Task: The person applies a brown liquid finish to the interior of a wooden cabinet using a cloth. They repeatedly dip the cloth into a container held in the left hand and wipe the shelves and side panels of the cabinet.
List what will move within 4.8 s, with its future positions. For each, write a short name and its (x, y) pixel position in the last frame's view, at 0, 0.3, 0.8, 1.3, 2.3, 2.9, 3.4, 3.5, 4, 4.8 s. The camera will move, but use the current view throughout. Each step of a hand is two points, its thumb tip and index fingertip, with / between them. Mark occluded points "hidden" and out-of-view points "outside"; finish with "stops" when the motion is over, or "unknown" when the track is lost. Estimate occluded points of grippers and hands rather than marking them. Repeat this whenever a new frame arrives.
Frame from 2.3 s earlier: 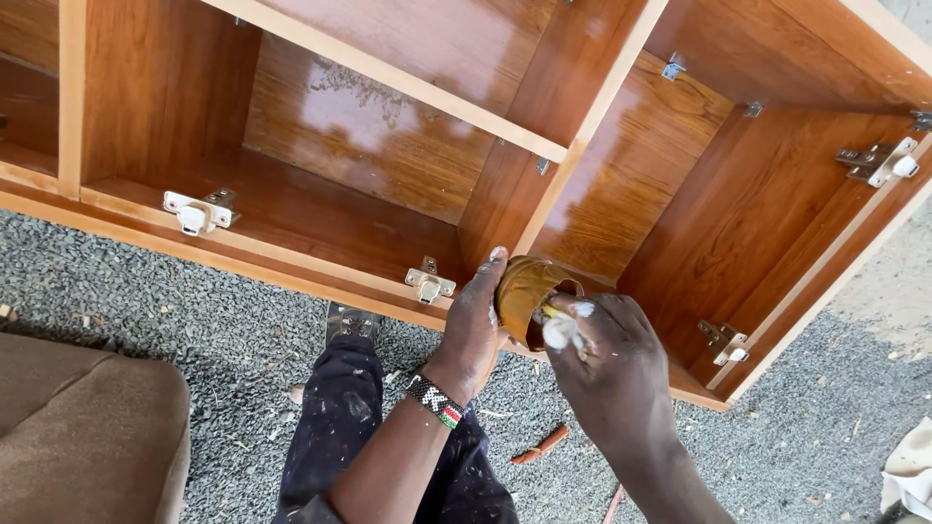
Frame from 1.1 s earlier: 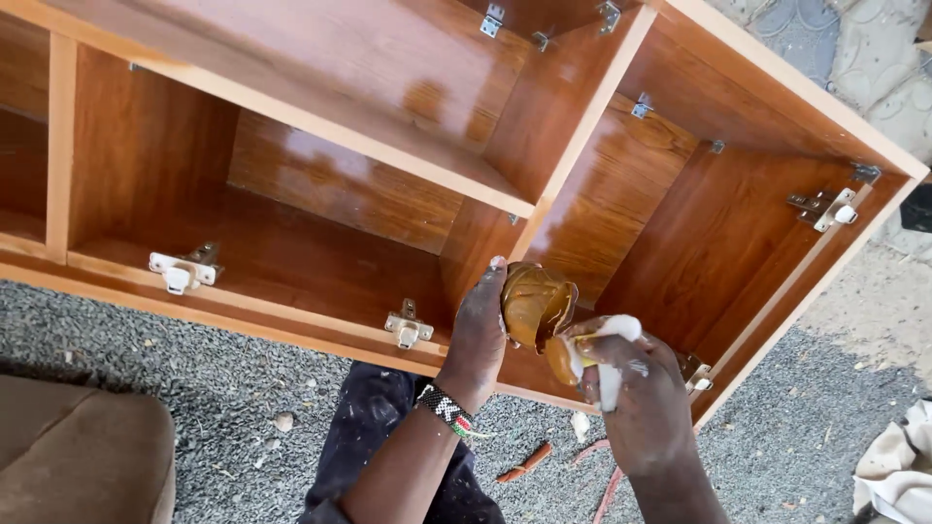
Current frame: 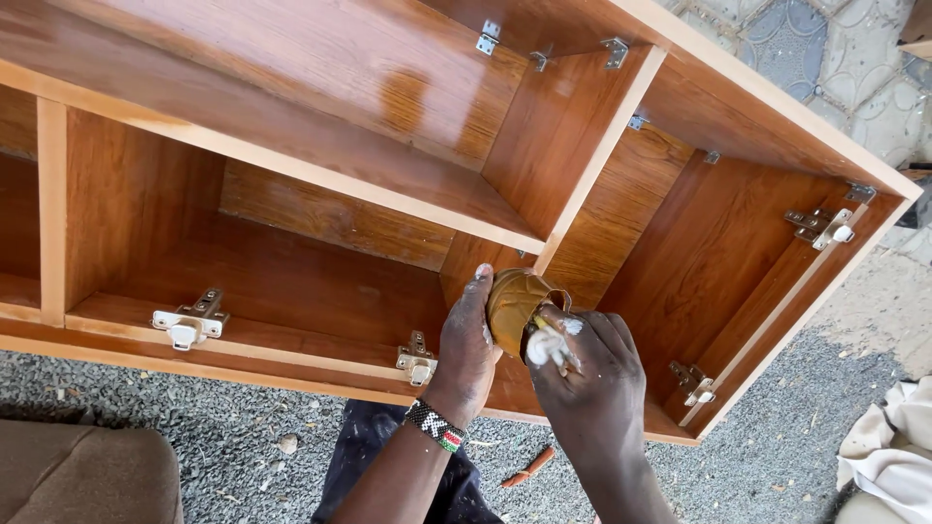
brown-stained cut plastic container: (521, 310) (523, 312) (522, 301) (532, 304) (481, 286) (491, 273) (522, 268) (513, 266) (481, 268) (482, 281)
white cloth pad with yellow tie: (550, 341) (563, 339) (566, 359) (569, 344) (546, 299) (555, 283) (667, 68) (671, 92) (590, 205) (588, 189)
left hand: (491, 286)/(500, 266) (511, 322)/(491, 270) (474, 265)/(508, 279) (491, 274)/(520, 274) (444, 241)/(467, 238) (449, 228)/(479, 222) (475, 225)/(526, 221) (466, 222)/(520, 217) (432, 226)/(485, 216) (439, 241)/(477, 231)
right hand: (545, 342)/(545, 314) (560, 339)/(552, 331) (574, 365)/(558, 338) (572, 337)/(555, 339) (550, 296)/(550, 279) (563, 286)/(565, 287) (683, 80)/(672, 70) (688, 95)/(674, 106) (608, 203)/(591, 198) (571, 209)/(580, 193)

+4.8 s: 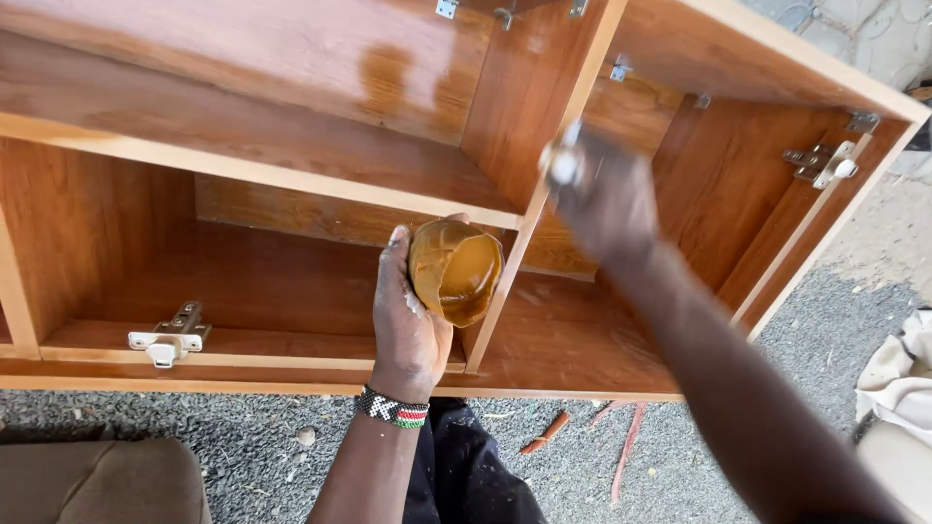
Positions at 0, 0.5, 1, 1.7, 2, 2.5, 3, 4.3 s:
brown-stained cut plastic container: (456, 271) (420, 310) (439, 327) (490, 340) (512, 338) (510, 322) (499, 320) (304, 359)
white cloth pad with yellow tie: (561, 159) (541, 233) (516, 275) (557, 392) (540, 370) (560, 359) (552, 382) (401, 206)
left hand: (405, 235)/(444, 220) (376, 270)/(406, 258) (396, 294)/(430, 281) (438, 304)/(484, 297) (469, 301)/(504, 300) (500, 328)/(474, 281) (451, 296)/(477, 279) (249, 331)/(284, 319)
right hand: (545, 183)/(553, 165) (541, 242)/(531, 228) (523, 291)/(515, 280) (549, 403)/(559, 371) (553, 375)/(535, 343) (566, 362)/(554, 347) (546, 380)/(543, 368) (412, 214)/(423, 195)

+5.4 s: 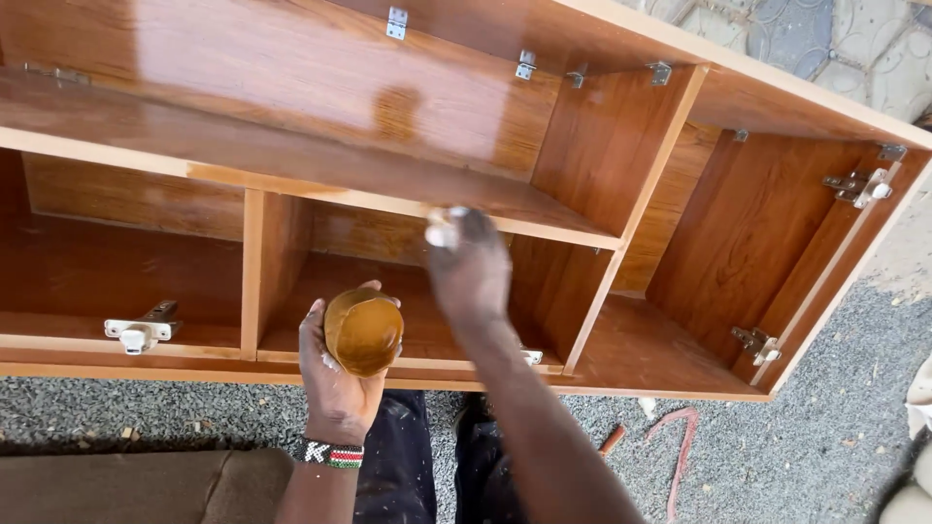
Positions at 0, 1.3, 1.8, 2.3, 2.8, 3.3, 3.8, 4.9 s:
brown-stained cut plastic container: (363, 330) (569, 344) (690, 382) (714, 406) (710, 411) (701, 408) (730, 396) (739, 428)
white cloth pad with yellow tie: (441, 227) (588, 376) (737, 413) (760, 437) (778, 477) (767, 473) (763, 447) (749, 361)
left hand: (318, 303)/(368, 281) (540, 310)/(570, 308) (667, 345)/(699, 348) (694, 368)/(715, 370) (694, 389)/(685, 365) (686, 392)/(683, 371) (713, 359)/(705, 348) (713, 405)/(733, 396)
right hand: (451, 234)/(460, 219) (581, 381)/(580, 372) (742, 421)/(736, 399) (763, 443)/(758, 430) (780, 477)/(763, 463) (764, 477)/(748, 465) (758, 461)/(756, 443) (754, 373)/(753, 362)

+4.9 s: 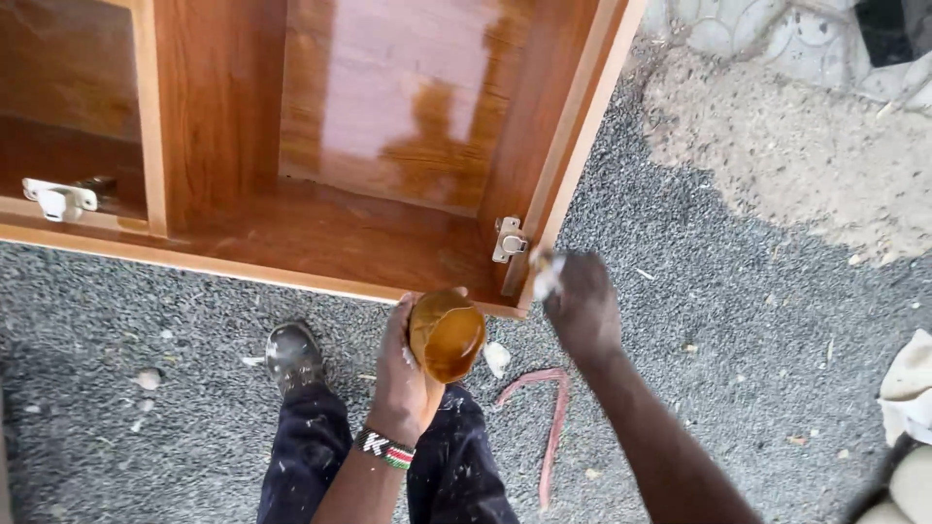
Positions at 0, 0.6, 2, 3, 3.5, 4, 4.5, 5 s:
brown-stained cut plastic container: (446, 335) (478, 334) (528, 290) (553, 276) (561, 269) (522, 221) (508, 189) (510, 151)
white cloth pad with yellow tie: (546, 272) (566, 230) (606, 339) (608, 317) (607, 321) (612, 161) (573, 249) (580, 203)
left hand: (409, 300)/(444, 289) (432, 299)/(471, 290) (481, 250)/(521, 242) (505, 241)/(541, 246) (510, 243)/(551, 246) (478, 190)/(504, 190) (470, 150)/(497, 145) (472, 110)/(504, 105)
right hand: (552, 290)/(550, 274) (572, 242)/(567, 229) (595, 349)/(608, 323) (609, 322)/(596, 303) (613, 310)/(595, 325) (602, 171)/(612, 150) (589, 231)/(588, 227) (594, 186)/(596, 187)

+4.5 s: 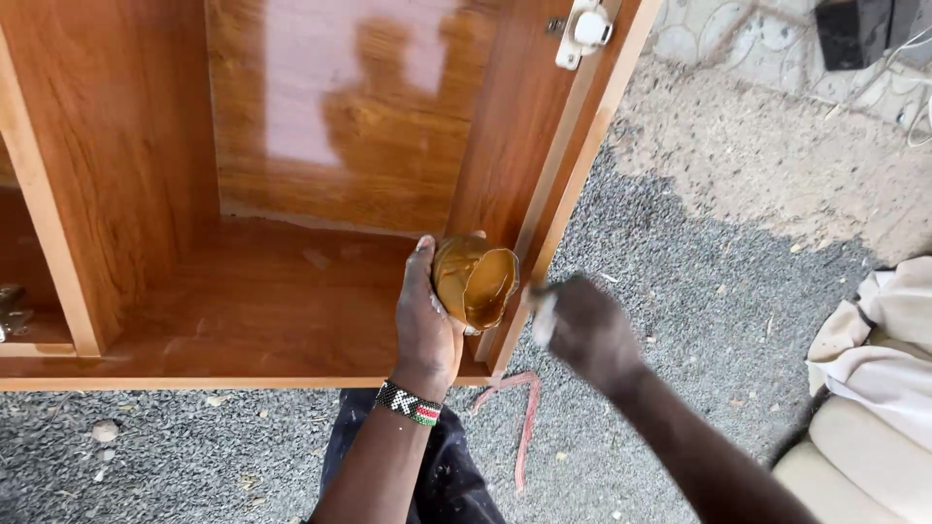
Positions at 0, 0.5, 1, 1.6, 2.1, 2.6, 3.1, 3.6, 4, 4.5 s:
brown-stained cut plastic container: (475, 281) (476, 254) (509, 218) (543, 169) (628, 137) (619, 138) (623, 126) (612, 133) (594, 141) (527, 158)
white cloth pad with yellow tie: (540, 313) (547, 279) (601, 158) (589, 235) (716, 142) (707, 124) (731, 165) (733, 157) (747, 88) (630, 96)
left hand: (432, 240)/(460, 232) (433, 210)/(467, 201) (451, 168)/(487, 158) (481, 148)/(512, 127) (559, 110)/(609, 98) (617, 144)/(556, 112) (542, 111)/(604, 122) (531, 119)/(590, 123) (517, 130)/(579, 108) (463, 156)/(500, 124)
right hand: (555, 296)/(555, 289) (561, 263)/(563, 260) (608, 135)/(594, 111) (611, 244)/(584, 241) (743, 132)/(699, 107) (711, 134)/(691, 108) (733, 141)/(708, 145) (731, 129)/(715, 148) (745, 61)/(728, 85) (633, 108)/(616, 83)

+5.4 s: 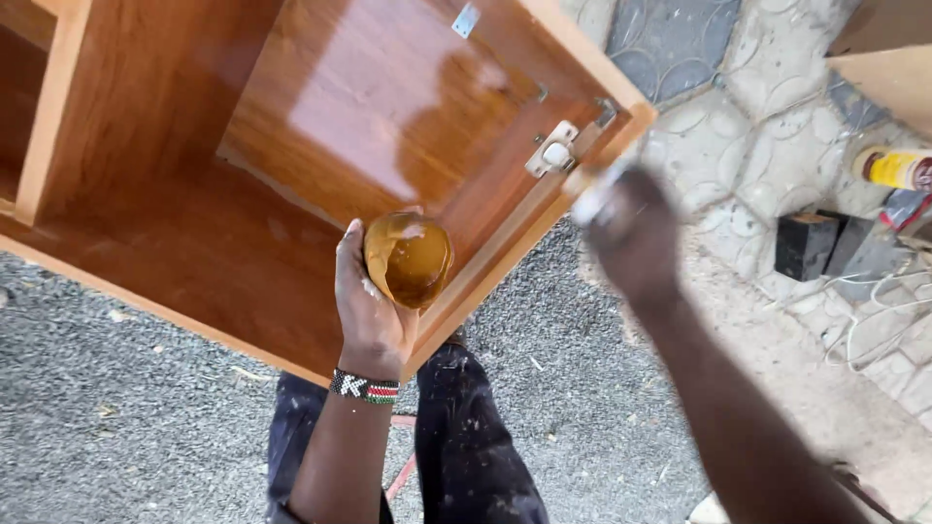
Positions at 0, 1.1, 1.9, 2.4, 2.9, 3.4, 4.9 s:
brown-stained cut plastic container: (408, 259) (284, 417) (232, 439) (334, 435) (378, 424) (385, 426) (365, 416)
white cloth pad with yellow tie: (588, 194) (476, 303) (359, 387) outside (358, 523) (358, 497) (387, 485)
left hand: (361, 230)/(391, 223) (245, 382)/(273, 377) (187, 410)/(218, 400) (284, 399)/(333, 396) (362, 421)/(354, 380) (366, 422)/(365, 386) (322, 378)/(364, 402)
right hand: (569, 212)/(593, 192) (472, 332)/(476, 322) (356, 397)/(354, 379) (382, 519)/(375, 496) outside/(356, 513) (354, 499)/(357, 480) (380, 484)/(373, 470)

